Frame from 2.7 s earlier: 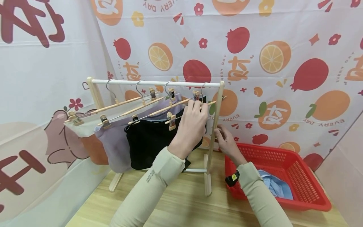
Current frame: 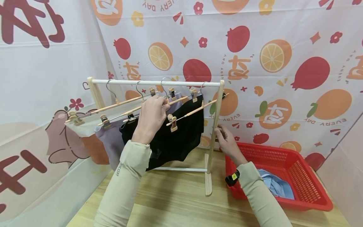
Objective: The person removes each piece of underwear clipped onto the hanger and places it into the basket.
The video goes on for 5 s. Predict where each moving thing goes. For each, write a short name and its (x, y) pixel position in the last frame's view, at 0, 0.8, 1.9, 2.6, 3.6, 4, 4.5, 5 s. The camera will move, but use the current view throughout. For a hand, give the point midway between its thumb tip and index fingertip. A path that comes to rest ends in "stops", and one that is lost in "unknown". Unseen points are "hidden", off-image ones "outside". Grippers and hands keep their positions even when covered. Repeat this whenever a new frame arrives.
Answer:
wooden clip hanger: (167, 105) (161, 103) (156, 131) (158, 147) (183, 150) (190, 152) (196, 155) (203, 159)
black underwear: (168, 136) (163, 136) (158, 162) (156, 175) (186, 178) (191, 183) (197, 186) (207, 192)
left hand: (159, 105) (152, 103) (145, 134) (147, 150) (174, 153) (180, 155) (185, 159) (192, 161)
right hand: (205, 128) (205, 127) (205, 128) (205, 127) (222, 128) (222, 143) (228, 156) (237, 166)

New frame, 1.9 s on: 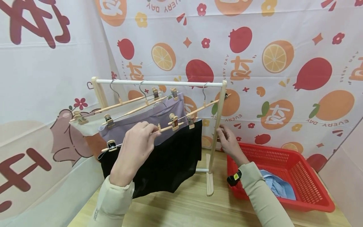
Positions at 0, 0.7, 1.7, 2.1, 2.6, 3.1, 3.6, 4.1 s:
wooden clip hanger: (159, 131) (161, 146) (186, 149) (193, 151) (198, 155) (206, 159) (208, 160) (208, 160)
black underwear: (161, 161) (159, 174) (188, 176) (193, 182) (199, 185) (209, 190) (213, 192) (214, 193)
left hand: (148, 133) (150, 149) (177, 152) (183, 154) (188, 158) (194, 160) (198, 162) (199, 162)
right hand: (207, 128) (207, 127) (225, 128) (225, 143) (231, 155) (239, 166) (244, 169) (246, 170)

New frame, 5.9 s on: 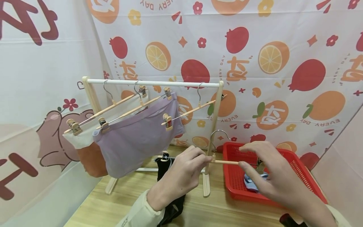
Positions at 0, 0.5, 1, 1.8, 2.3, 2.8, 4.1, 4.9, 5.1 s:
wooden clip hanger: (213, 161) (218, 163) (219, 166) (227, 165) (236, 164) (237, 165) (236, 164) (232, 162) (229, 162)
black underwear: (172, 207) (175, 208) (176, 211) (181, 201) (183, 197) (183, 202) (189, 212) stops
left hand: (201, 163) (204, 166) (206, 169) (189, 153) (181, 154) (180, 154) (179, 154) (187, 150) (195, 156)
right hand: (230, 161) (212, 168) (214, 173) (221, 171) (230, 170) (230, 171) (229, 170) (225, 169) (222, 169)

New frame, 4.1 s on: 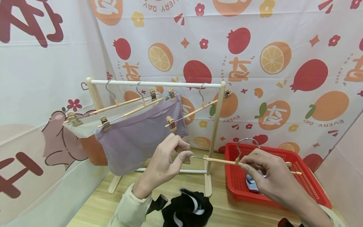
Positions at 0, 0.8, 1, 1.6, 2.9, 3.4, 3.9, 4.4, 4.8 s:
wooden clip hanger: (237, 163) (233, 162) (230, 161) (224, 164) (217, 161) stops
left hand: (181, 153) (189, 149) (197, 155) (208, 167) (201, 164) stops
right hand: (230, 169) (227, 168) (224, 168) (219, 170) (207, 187) (191, 200) (183, 204) (178, 206) (177, 211)

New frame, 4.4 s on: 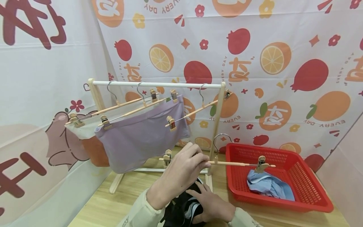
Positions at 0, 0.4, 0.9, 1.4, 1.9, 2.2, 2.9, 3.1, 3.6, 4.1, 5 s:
wooden clip hanger: (216, 163) (216, 163) (214, 163) (213, 162) (212, 162) (211, 160) (211, 158) (211, 158) (212, 159) (212, 158) (207, 157)
black underwear: (184, 208) (183, 209) (181, 209) (181, 213) (188, 206) (202, 196) (243, 161) (246, 161) (245, 170) (243, 176) (241, 179)
left hand: (201, 164) (201, 165) (199, 164) (199, 165) (197, 164) (197, 163) (197, 161) (196, 161) (197, 162) (198, 162) (193, 161)
right hand: (179, 207) (178, 211) (180, 215) (185, 212) (189, 202) (202, 186) (242, 153) (245, 153) (244, 163) (240, 173) (228, 149)

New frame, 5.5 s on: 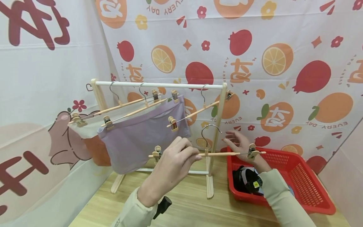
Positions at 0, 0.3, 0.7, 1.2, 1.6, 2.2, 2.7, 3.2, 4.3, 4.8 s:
wooden clip hanger: (206, 154) (205, 153) (203, 150) (197, 146) (187, 136) (168, 119) (156, 112) (161, 110) (168, 108) (172, 109)
left hand: (192, 158) (191, 156) (189, 154) (183, 149) (172, 139) (153, 122) (140, 115) (146, 112) (158, 108) (161, 111)
right hand: (216, 137) (211, 132) (207, 132) stops

